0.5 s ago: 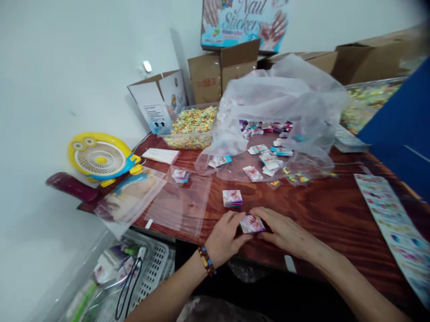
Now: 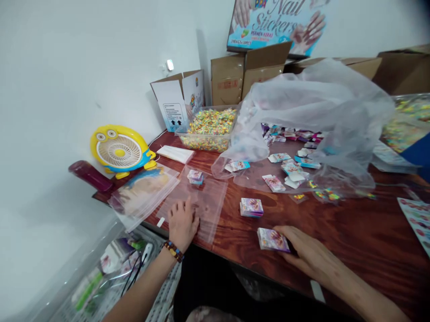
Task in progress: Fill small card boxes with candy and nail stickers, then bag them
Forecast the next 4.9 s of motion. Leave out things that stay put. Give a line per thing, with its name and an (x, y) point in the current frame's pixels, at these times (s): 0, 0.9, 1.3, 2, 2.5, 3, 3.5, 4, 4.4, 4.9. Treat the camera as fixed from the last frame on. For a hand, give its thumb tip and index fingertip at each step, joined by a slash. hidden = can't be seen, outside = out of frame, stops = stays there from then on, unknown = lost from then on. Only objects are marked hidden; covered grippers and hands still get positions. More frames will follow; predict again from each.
stack of small card boxes: (273, 240) (194, 185) (190, 185) stops
stack of small card boxes: (251, 207) (251, 207) (248, 207) (215, 201) (188, 196) (182, 193) (179, 192) stops
clear plastic bag: (195, 204) (186, 198) (189, 201) (187, 202) (184, 198) (183, 195) stops
left hand: (195, 213)/(190, 197) (189, 204)/(193, 198) (198, 213)/(187, 196) (184, 206)/(186, 197) (185, 209)/(187, 199) (185, 210)/(186, 199) (184, 204)/(185, 192) stops
right hand: (286, 250)/(271, 233) (195, 191)/(200, 182) (246, 210)/(243, 191) (220, 210)/(218, 196) (194, 206)/(197, 194) (195, 201)/(195, 199) (205, 185)/(199, 186) (204, 185)/(197, 181) (202, 181)/(193, 177) (196, 189)/(198, 194)

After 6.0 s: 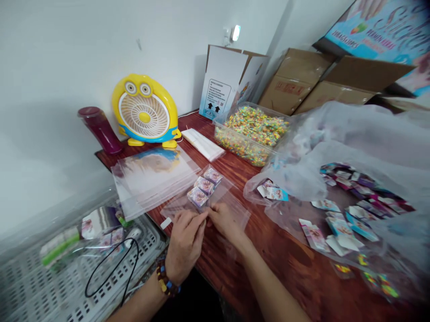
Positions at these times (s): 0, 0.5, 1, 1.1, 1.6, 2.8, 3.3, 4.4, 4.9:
stack of small card boxes: (198, 197) (195, 194) (201, 190) (202, 189) (205, 189) stops
left hand: (203, 223)/(211, 214) (202, 223)/(210, 215) (203, 225)/(211, 216) (203, 224)/(210, 215) (201, 224)/(208, 215) (201, 223)/(207, 214) (200, 219)/(204, 210) (196, 216)/(201, 208) (196, 217)/(201, 208)
right hand: (205, 209)/(205, 219) (195, 218)/(188, 219) unknown

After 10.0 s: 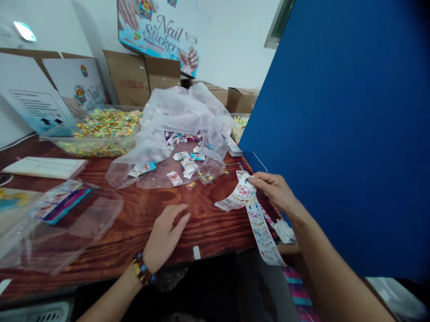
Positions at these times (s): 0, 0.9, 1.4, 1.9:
nail sticker strip: (239, 194) (176, 228) (177, 225) (170, 226)
left hand: (188, 217)/(191, 208) (178, 218)/(182, 216) (175, 221)/(176, 218) (170, 220)/(170, 222)
right hand: (248, 182)/(248, 188) (183, 210)/(183, 211) (179, 220)/(183, 221) (174, 209)/(177, 215)

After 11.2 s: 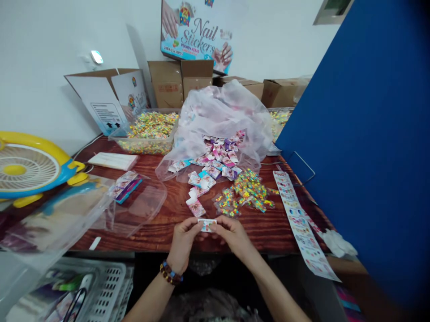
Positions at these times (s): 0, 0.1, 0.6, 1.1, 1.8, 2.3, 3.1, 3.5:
nail sticker strip: (208, 225) (209, 228) (230, 227) (232, 227) (237, 224) (254, 218) (232, 230) (225, 232)
flat pink card box: (196, 207) (196, 207) (199, 209) (209, 209) (216, 208) stops
flat blue and white card box: (197, 191) (197, 191) (197, 191) (197, 191) (201, 212) (192, 231) hidden hidden
small candy packet: hidden hidden hidden hidden hidden (231, 211) (232, 231) (223, 232)
left hand: (205, 222)/(205, 222) (201, 224)/(202, 223) (204, 213)/(197, 202) (203, 200)/(209, 191) (197, 218)/(201, 206) (231, 215)/(229, 212) (227, 226)/(225, 227) (220, 223)/(220, 226)
right hand: (213, 222)/(212, 223) (213, 224)/(213, 229) (234, 225)/(234, 233) (238, 225)/(236, 232) (243, 222)/(242, 229) (257, 217)/(256, 223) (239, 226)/(235, 233) (227, 230)/(228, 234)

